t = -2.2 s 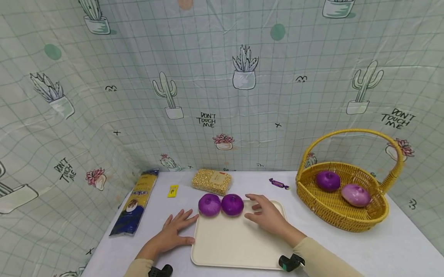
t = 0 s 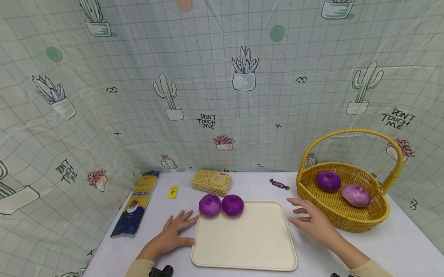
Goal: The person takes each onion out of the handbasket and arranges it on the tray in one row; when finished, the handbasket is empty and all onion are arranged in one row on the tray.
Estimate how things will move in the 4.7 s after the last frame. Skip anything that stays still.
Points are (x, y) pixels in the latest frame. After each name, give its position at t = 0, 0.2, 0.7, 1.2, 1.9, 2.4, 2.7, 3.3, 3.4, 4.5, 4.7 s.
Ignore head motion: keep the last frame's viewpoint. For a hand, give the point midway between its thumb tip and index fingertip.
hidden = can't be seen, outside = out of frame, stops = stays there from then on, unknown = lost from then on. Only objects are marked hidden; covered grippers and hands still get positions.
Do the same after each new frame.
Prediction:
right hand: (288, 206) (294, 205) (311, 200) (329, 193) (346, 191) (350, 187) (353, 183) (350, 186) (350, 187) (346, 191) (346, 191)

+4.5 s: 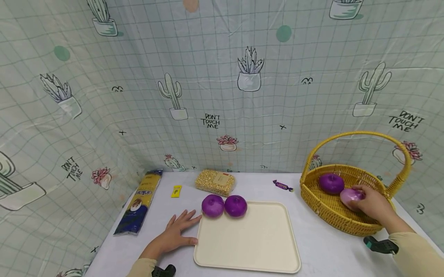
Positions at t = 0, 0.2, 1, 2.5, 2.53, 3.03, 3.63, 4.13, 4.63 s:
light purple onion: (353, 199) (353, 198) (352, 197) (349, 197) (349, 196) (348, 197) (345, 198) (341, 200) (333, 202)
right hand: (351, 194) (351, 193) (349, 192) (346, 192) (346, 192) (346, 194) (342, 194) (336, 196) (328, 199)

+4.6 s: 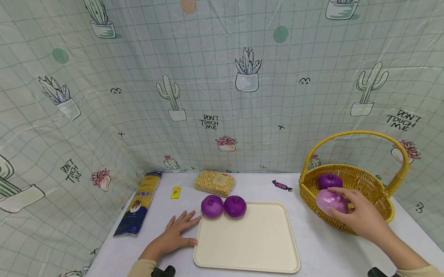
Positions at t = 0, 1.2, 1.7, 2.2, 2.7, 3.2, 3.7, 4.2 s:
light purple onion: (332, 202) (305, 209) (292, 212) (285, 213) (277, 213) (270, 212) (264, 210) (259, 207)
right hand: (327, 199) (300, 207) (287, 210) (281, 211) (274, 210) (268, 210) (262, 208) (257, 205)

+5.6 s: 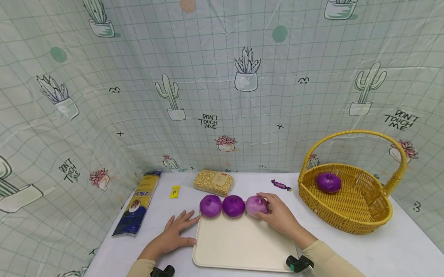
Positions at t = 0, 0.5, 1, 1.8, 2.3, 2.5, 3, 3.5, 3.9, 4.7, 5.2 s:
right hand: (257, 202) (262, 203) (267, 204) (277, 204) (287, 203) (292, 201) (304, 198) (314, 193) (320, 190) (329, 184) (332, 179)

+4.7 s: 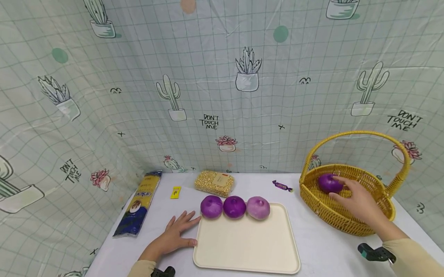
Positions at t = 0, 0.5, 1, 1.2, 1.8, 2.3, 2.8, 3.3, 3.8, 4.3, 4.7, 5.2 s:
right hand: (331, 184) (334, 180) (334, 178) (333, 177) (329, 176) (329, 176) (327, 179) (328, 183) (328, 184) (327, 185) stops

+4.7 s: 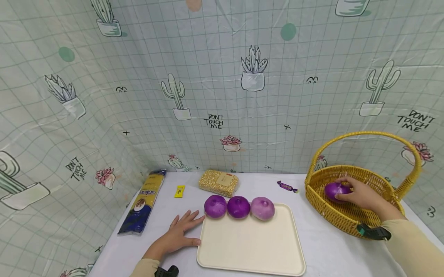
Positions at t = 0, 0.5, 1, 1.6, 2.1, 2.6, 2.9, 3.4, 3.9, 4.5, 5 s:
dark purple onion: (338, 192) (339, 193) (341, 193) (339, 195) (339, 197) (335, 200) (329, 203) (319, 209) (310, 212) (300, 214) (293, 212)
right hand: (335, 187) (337, 189) (339, 190) (337, 191) (337, 193) (331, 197) (326, 199) (317, 206) (308, 209) (299, 211) (293, 210)

